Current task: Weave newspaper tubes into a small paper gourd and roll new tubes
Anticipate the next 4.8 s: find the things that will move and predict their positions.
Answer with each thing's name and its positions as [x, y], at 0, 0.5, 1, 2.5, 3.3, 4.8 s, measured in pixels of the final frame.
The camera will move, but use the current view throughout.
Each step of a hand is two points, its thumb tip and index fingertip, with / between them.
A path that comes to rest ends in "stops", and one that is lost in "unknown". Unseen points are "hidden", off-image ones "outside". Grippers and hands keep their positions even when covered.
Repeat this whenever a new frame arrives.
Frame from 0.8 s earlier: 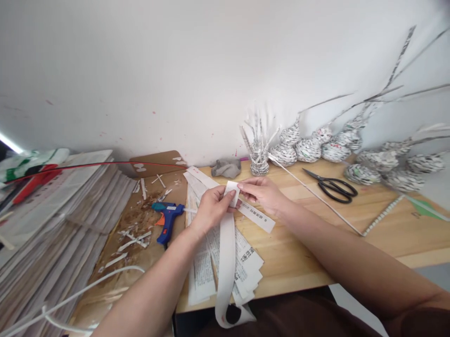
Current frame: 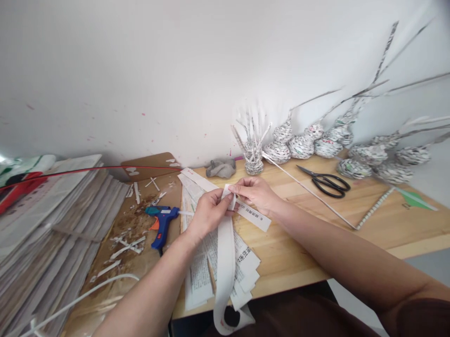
right hand: [228, 187]/[238, 192] [229, 188]/[230, 192] [231, 186]/[231, 192] [231, 187]/[231, 196] [229, 187]/[233, 192] [230, 188]/[228, 194]

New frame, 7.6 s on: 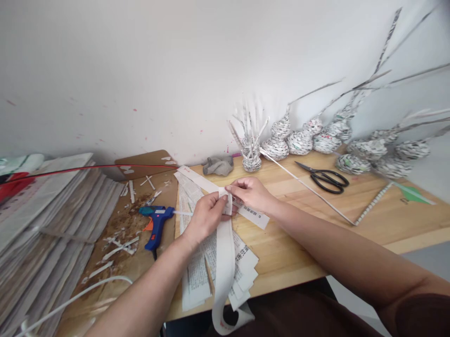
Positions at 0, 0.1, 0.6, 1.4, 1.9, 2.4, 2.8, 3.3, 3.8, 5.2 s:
long white newspaper strip: [226, 256] [226, 256] [227, 256] [228, 256] [228, 256] [226, 257] [225, 257] [229, 257] [231, 257] [243, 252]
left hand: [232, 195]/[235, 203] [233, 195]/[235, 205] [233, 196]/[234, 205] [231, 194]/[233, 203] [231, 195]/[232, 204] [234, 197]/[233, 207] [235, 200]/[235, 204] [232, 195]/[235, 202] [237, 199]/[239, 207] [216, 169]/[214, 158]
right hand: [224, 187]/[230, 195] [224, 187]/[230, 195] [224, 184]/[231, 191] [227, 188]/[226, 194] [226, 188]/[227, 194] [223, 188]/[231, 194] [223, 189]/[234, 193] [223, 191]/[220, 193] [221, 192]/[232, 195] [231, 197]/[236, 201]

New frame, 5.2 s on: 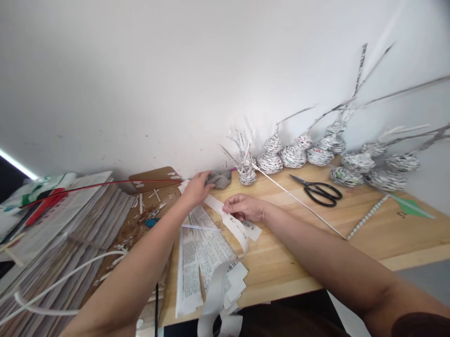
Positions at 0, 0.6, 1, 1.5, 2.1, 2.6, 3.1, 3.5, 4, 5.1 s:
long white newspaper strip: [232, 261] [239, 260] [238, 260] [235, 260] [215, 266] [215, 264] [209, 262] [209, 263] [207, 268] [206, 267]
left hand: [213, 183]/[212, 172] [225, 173]/[220, 180] [222, 175]/[222, 182] [214, 171]/[220, 174] [218, 208]/[220, 196] [227, 207]/[230, 210] [216, 202]/[219, 205] [217, 203]/[219, 206] [219, 205]/[222, 207] [225, 211]/[225, 216]
right hand: [222, 209]/[229, 213] [222, 212]/[228, 213] [222, 212]/[227, 213] [220, 212]/[225, 213] [219, 194]/[225, 199] [218, 193]/[227, 202] [215, 181]/[216, 177] [207, 174]/[216, 175] [208, 200]/[213, 204] [215, 204]/[222, 212]

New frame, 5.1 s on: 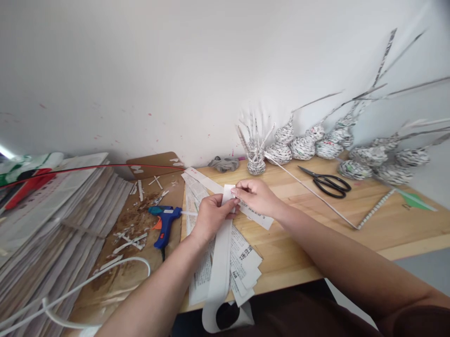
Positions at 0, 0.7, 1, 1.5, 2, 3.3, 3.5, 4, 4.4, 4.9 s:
long white newspaper strip: [221, 256] [220, 256] [220, 257] [225, 257] [226, 255] [228, 256] stops
left hand: [240, 199]/[237, 205] [238, 198]/[235, 205] [239, 199]/[235, 204] [239, 198]/[239, 204] [239, 198]/[240, 204] [242, 204]/[241, 208] [244, 205]/[242, 209] [243, 202]/[242, 207] [241, 199]/[245, 205] [241, 199]/[247, 208]

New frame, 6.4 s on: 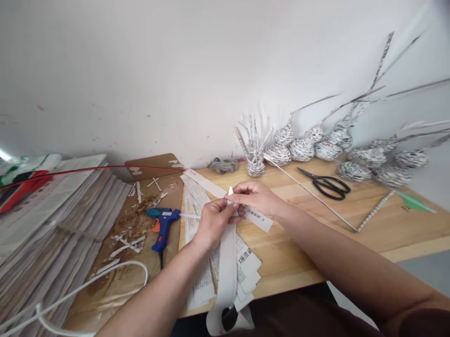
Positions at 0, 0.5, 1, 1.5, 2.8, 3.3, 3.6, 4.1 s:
left hand: [240, 201]/[242, 205] [244, 203]/[246, 210] [243, 203]/[247, 210] [247, 206]/[249, 209] [244, 204]/[248, 206] [246, 205]/[249, 210] stops
right hand: [227, 196]/[230, 199] [228, 195]/[240, 198] [229, 196]/[235, 201] [231, 197]/[239, 201] [229, 199]/[233, 203] [229, 196]/[234, 200] [229, 195]/[239, 198] [230, 197]/[234, 201]

